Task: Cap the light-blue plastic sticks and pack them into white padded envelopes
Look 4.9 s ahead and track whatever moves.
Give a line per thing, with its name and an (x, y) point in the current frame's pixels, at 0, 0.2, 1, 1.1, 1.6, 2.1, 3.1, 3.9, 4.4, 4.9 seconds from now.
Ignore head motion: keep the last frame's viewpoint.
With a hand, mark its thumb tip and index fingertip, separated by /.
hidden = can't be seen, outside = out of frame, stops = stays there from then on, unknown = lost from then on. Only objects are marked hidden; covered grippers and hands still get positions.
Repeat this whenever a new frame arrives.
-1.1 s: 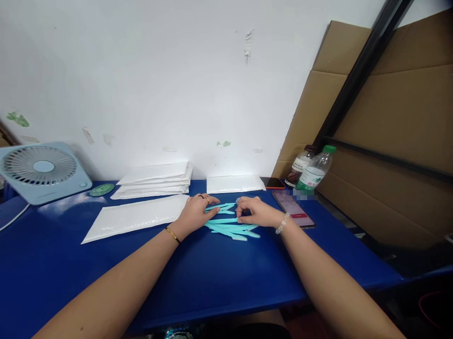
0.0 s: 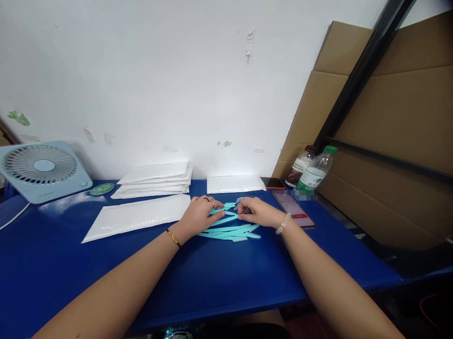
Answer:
left hand: (224, 213)/(224, 209) (225, 215)/(223, 218) (217, 211)/(218, 206) (219, 208)/(220, 203) (221, 207)/(223, 211) (213, 205)/(212, 208) (222, 210)/(222, 216) (218, 210)/(221, 205) (215, 205)/(212, 210) (217, 212)/(218, 207)
right hand: (240, 218)/(241, 216) (237, 214)/(237, 212) (242, 229)/(244, 226) (240, 225)/(242, 222) (240, 212)/(241, 211) (244, 208)/(245, 208) (242, 216)/(244, 216) (248, 233)/(249, 229) (246, 208)/(246, 208) (239, 243)/(239, 237)

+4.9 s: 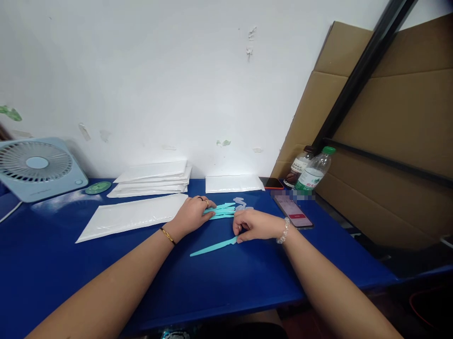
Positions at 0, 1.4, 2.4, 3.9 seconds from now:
light-blue plastic stick: (215, 247) (227, 200) (222, 231) (222, 231)
left hand: (216, 212)/(217, 207) (214, 202)/(213, 211) (212, 214)/(211, 214) (212, 214)/(210, 216)
right hand: (238, 243)/(238, 237) (244, 194)/(246, 197) (245, 210)/(243, 211) (246, 213)/(246, 213)

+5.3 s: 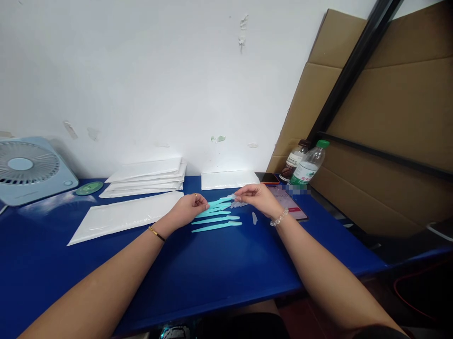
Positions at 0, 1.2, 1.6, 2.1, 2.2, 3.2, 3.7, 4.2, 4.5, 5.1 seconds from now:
right hand: (237, 200)/(235, 195) (239, 210)/(240, 209) (237, 207)/(238, 207) (240, 210)/(238, 210) (244, 205)/(242, 206) (238, 204)/(236, 206) (242, 204)/(237, 203) (244, 205)/(243, 206) (241, 201)/(240, 202) (238, 202)/(238, 202)

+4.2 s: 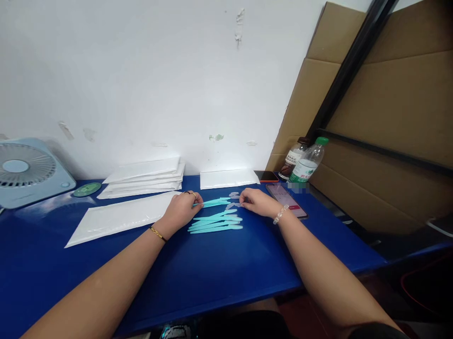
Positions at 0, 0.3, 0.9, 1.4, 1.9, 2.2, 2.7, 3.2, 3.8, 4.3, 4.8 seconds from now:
right hand: (243, 204)/(242, 205) (239, 200)/(239, 201) (237, 201)/(237, 201) (235, 206)/(231, 204) (237, 198)/(236, 201) (236, 199)/(234, 202) (243, 195)/(239, 195) (241, 199)/(240, 201) (234, 204)/(233, 207) (239, 196)/(236, 198) (232, 201)/(231, 203)

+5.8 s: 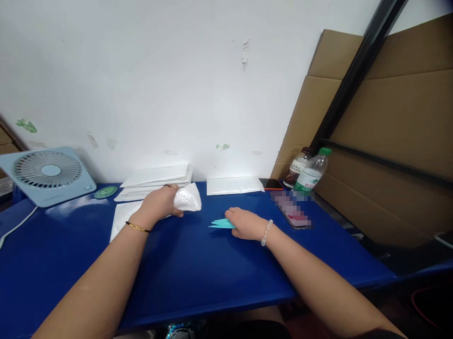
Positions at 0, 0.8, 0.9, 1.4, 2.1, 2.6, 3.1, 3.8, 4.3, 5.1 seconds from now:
white padded envelope: (152, 213) (164, 240) (164, 240) (175, 229) (183, 217) (172, 201) (203, 191) (228, 179) (233, 180) (233, 180)
white padded envelope: hidden hidden hidden hidden hidden hidden hidden hidden (145, 180) (178, 190)
bunch of light-blue plastic sticks: (225, 224) (239, 195) (237, 199) (229, 216) (210, 196) (186, 166) hidden hidden hidden hidden
left hand: (180, 216)/(177, 195) (191, 269)/(208, 218) (187, 262)/(205, 219) (196, 238)/(209, 215) (207, 215)/(210, 194) (193, 194)/(187, 169) (208, 204)/(211, 192) (180, 182)/(174, 178) (175, 186)/(175, 186) (184, 183)/(187, 179)
right hand: (234, 228)/(229, 223) (235, 203)/(234, 201) (234, 208)/(231, 204) (239, 214)/(237, 215) (216, 200)/(203, 196) (207, 180)/(202, 176) (200, 139)/(202, 140) (246, 168)/(252, 179) (178, 180)/(177, 173) (213, 234)/(216, 192)

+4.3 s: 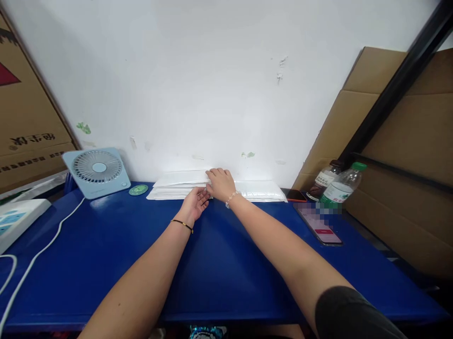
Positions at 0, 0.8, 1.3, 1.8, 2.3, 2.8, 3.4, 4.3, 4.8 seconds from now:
white padded envelope: (180, 182) (219, 195) (202, 181) (207, 176) (190, 220) (172, 212) stops
bunch of light-blue plastic sticks: hidden hidden (242, 221) (238, 220) (258, 229) stops
light-blue plastic stick: hidden hidden hidden hidden (232, 229) (232, 229) (228, 217) (251, 215) (256, 208)
small clear plastic cap: hidden hidden hidden hidden hidden hidden hidden (260, 215) (266, 207)
left hand: (204, 189)/(204, 189) (220, 188)/(221, 184) (204, 172)/(205, 170) (216, 182)/(204, 164) (222, 220)/(223, 209) (197, 215)/(204, 206) (228, 220)/(225, 219) (249, 219)/(244, 214) (241, 210)/(232, 218)
right hand: (207, 183)/(206, 176) (242, 240)/(243, 198) (237, 232)/(233, 217) (247, 226)/(239, 216) (266, 216)/(258, 213) (268, 217)/(268, 217) (267, 216)/(268, 217) (257, 215)/(256, 213) (264, 209)/(263, 207)

